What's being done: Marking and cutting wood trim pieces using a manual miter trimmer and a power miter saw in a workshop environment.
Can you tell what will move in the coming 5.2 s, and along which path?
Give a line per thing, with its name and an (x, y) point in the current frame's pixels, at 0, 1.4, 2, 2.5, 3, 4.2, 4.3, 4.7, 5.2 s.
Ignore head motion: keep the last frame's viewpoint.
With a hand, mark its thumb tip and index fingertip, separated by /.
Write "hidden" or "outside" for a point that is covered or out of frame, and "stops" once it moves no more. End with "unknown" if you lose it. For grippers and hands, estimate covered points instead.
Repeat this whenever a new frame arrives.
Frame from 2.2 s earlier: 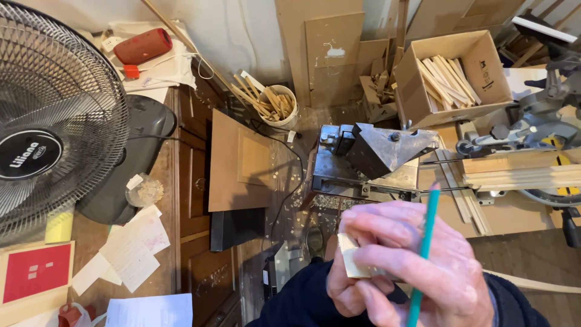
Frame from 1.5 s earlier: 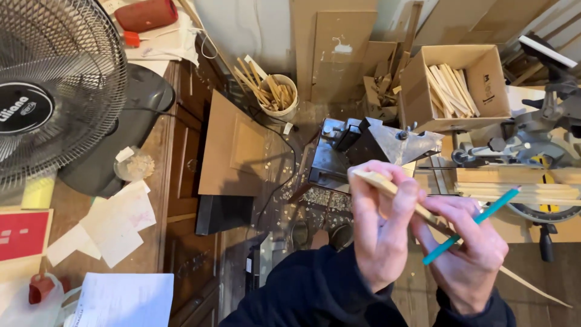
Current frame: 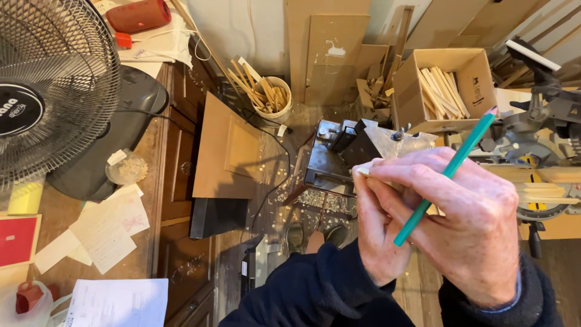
teal pencil: (446, 176) (446, 209) (445, 226) (441, 233) (458, 276) (440, 268) (442, 268) (504, 276) (479, 254)
long wood trim strip: (399, 189) (468, 217) (491, 239) (460, 245) (453, 242) (453, 240) (454, 240) (461, 244) (483, 242)
short mitered wood trim piece: (386, 182) (370, 178) (360, 211) (340, 220) (324, 212) (330, 216) (330, 215) (332, 216) (400, 213)
left hand: (404, 191)/(396, 162) (365, 154)/(358, 147) (355, 205)/(342, 183) (397, 240)/(387, 207) (385, 232)/(375, 203) (394, 237)/(383, 208) (393, 238)/(383, 209) (393, 239)/(384, 210) (394, 232)/(391, 205)
right hand: (375, 190)/(380, 166) (413, 215)/(418, 198) (412, 248)/(405, 217) (415, 256)/(410, 221) (451, 265)/(436, 249) (429, 254)/(423, 251) (432, 254)/(426, 250) (478, 266)/(472, 247) (462, 245)/(468, 229)

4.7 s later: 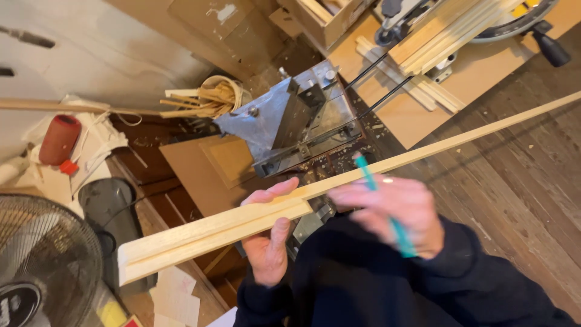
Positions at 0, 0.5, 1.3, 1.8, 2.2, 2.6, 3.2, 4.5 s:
teal pencil: (383, 205) (375, 178) (427, 80) (429, 123) (432, 124) (448, 103) (477, 103) (459, 64)
long wood trim strip: (363, 173) (391, 151) (365, 138) (345, 149) (337, 149) (330, 128) (345, 138) (364, 106)
short mitered wood trim piece: (218, 238) (260, 203) (388, 67) (360, 88) stops
left hand: (288, 217)/(269, 192) (288, 209)/(272, 184) (275, 184)/(267, 171) (257, 178)/(250, 170) (247, 173)/(236, 169) (227, 167)/(205, 161) (242, 175)/(238, 164) (264, 159)/(260, 150)
right hand: (352, 212)/(341, 193) (358, 178)/(347, 163) (414, 96)/(425, 88) (415, 143)/(414, 131) (426, 132)/(420, 125) (441, 108)/(432, 103) (463, 103)/(463, 102) (455, 70)/(458, 71)

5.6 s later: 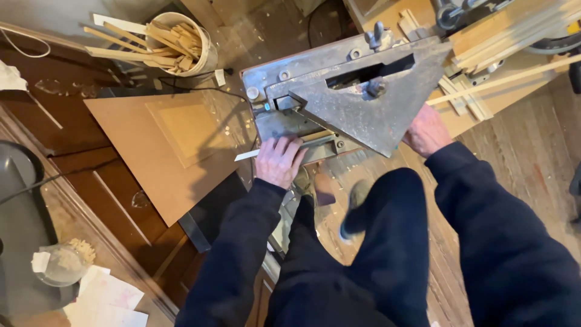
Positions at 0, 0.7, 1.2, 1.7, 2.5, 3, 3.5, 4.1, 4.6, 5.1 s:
teal pencil: hidden (396, 140) (398, 142) (398, 132) (399, 122) (424, 125) (573, 118) (569, 192) (415, 112) (420, 116)
long wood trim strip: (431, 103) (429, 107) (429, 112) (436, 114) (491, 90) (489, 93) (555, 90) (562, 89) stops
short mitered wood trim piece: hidden hidden hidden hidden (301, 147) (298, 151) (289, 154) (287, 153) (286, 150) (291, 150)
right hand: (396, 129)/(392, 116) (389, 136)/(382, 122) (387, 134)/(382, 122) (383, 136)/(386, 129) (379, 137)/(386, 125) (405, 137)/(409, 127) (525, 118)/(538, 114) (505, 151)/(528, 157) (416, 92)/(401, 104) (425, 93)/(408, 101)

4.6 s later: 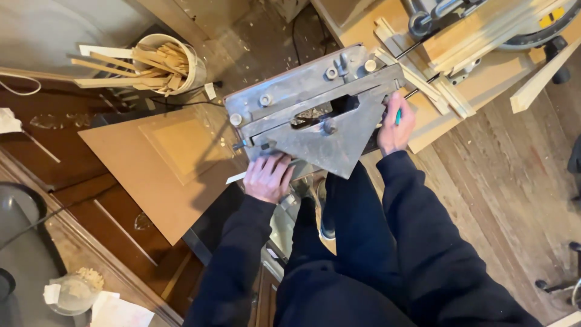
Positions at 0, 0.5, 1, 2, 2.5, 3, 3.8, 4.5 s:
teal pencil: (399, 114) (402, 121) (397, 121) (398, 114) (399, 122) (400, 130) (397, 122) (399, 122)
right hand: (397, 95)/(384, 107) (404, 98)/(389, 105) (395, 100)/(385, 109) (396, 103)/(384, 109) (390, 107)/(386, 104) (392, 111)/(386, 104) (395, 103)/(388, 106) (397, 104)/(387, 109)

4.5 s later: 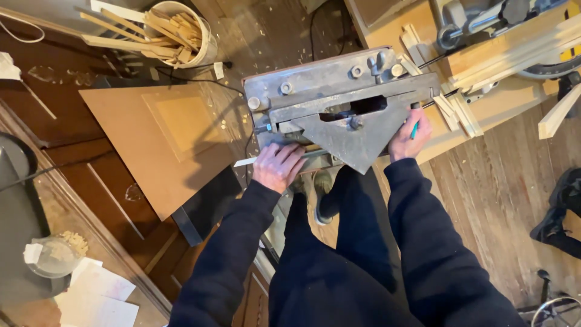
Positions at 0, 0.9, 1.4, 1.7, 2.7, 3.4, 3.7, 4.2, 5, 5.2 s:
teal pencil: (415, 129) (414, 130) (415, 130) (415, 134) (413, 132) (415, 135) (413, 133) (413, 132) (414, 194) (414, 216)
short mitered wood trim piece: (283, 153) (283, 155) (282, 153) (284, 157) (282, 155) (283, 153) (282, 153) (279, 155) (267, 201) (267, 218)
left hand: (302, 159)/(302, 149) (302, 159)/(303, 147) (302, 159)/(303, 148) (302, 157)/(302, 147) (302, 159)/(302, 149) (302, 160)/(303, 148) (303, 160)/(303, 149) (301, 161)/(296, 144) (276, 215)/(284, 201) (280, 237)/(288, 224)
right hand: (417, 110)/(405, 115) (407, 115)/(410, 110) (414, 110)/(400, 113) (419, 109)/(405, 109) (411, 112)/(404, 118) (416, 115)/(405, 118) (415, 115)/(399, 118) (411, 116)/(407, 110) (395, 115)/(394, 110) (401, 122)/(402, 115)

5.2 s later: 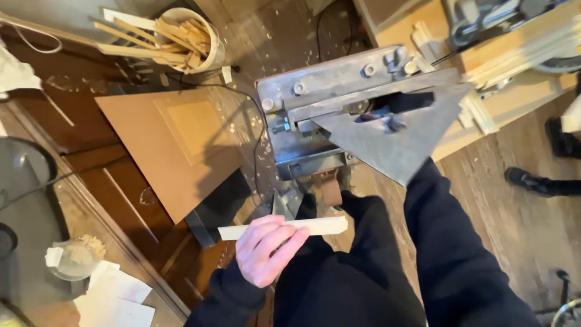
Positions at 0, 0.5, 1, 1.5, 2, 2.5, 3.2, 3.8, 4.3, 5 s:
teal pencil: (438, 224) (445, 304) outside outside (464, 227) (450, 108) (504, 246) outside (516, 159) (492, 174)
short mitered wood trim piece: (445, 94) (445, 94) (445, 94) (445, 94) (445, 94) (418, 85) (458, 214) (412, 148) (417, 113) (385, 128)
short mitered wood trim piece: (284, 228) (361, 314) outside outside (371, 308) (371, 286) (379, 300) (505, 218) (491, 138) (456, 162)
left hand: (298, 247)/(307, 234) (379, 319)/(387, 326) outside/(432, 326) outside/(423, 313) (376, 300)/(372, 266) (367, 280)/(363, 247) (368, 283)/(389, 244) (504, 252)/(490, 153) (468, 189)/(475, 133) (492, 252)/(520, 193)
right hand: (417, 125)/(418, 117) (400, 314)/(399, 276) outside/(456, 314) (500, 303)/(463, 294) (451, 211)/(435, 203) (432, 115)/(443, 100) (465, 231)/(475, 214) (481, 260)/(511, 268) (434, 175)/(454, 143) (409, 183)/(430, 157)

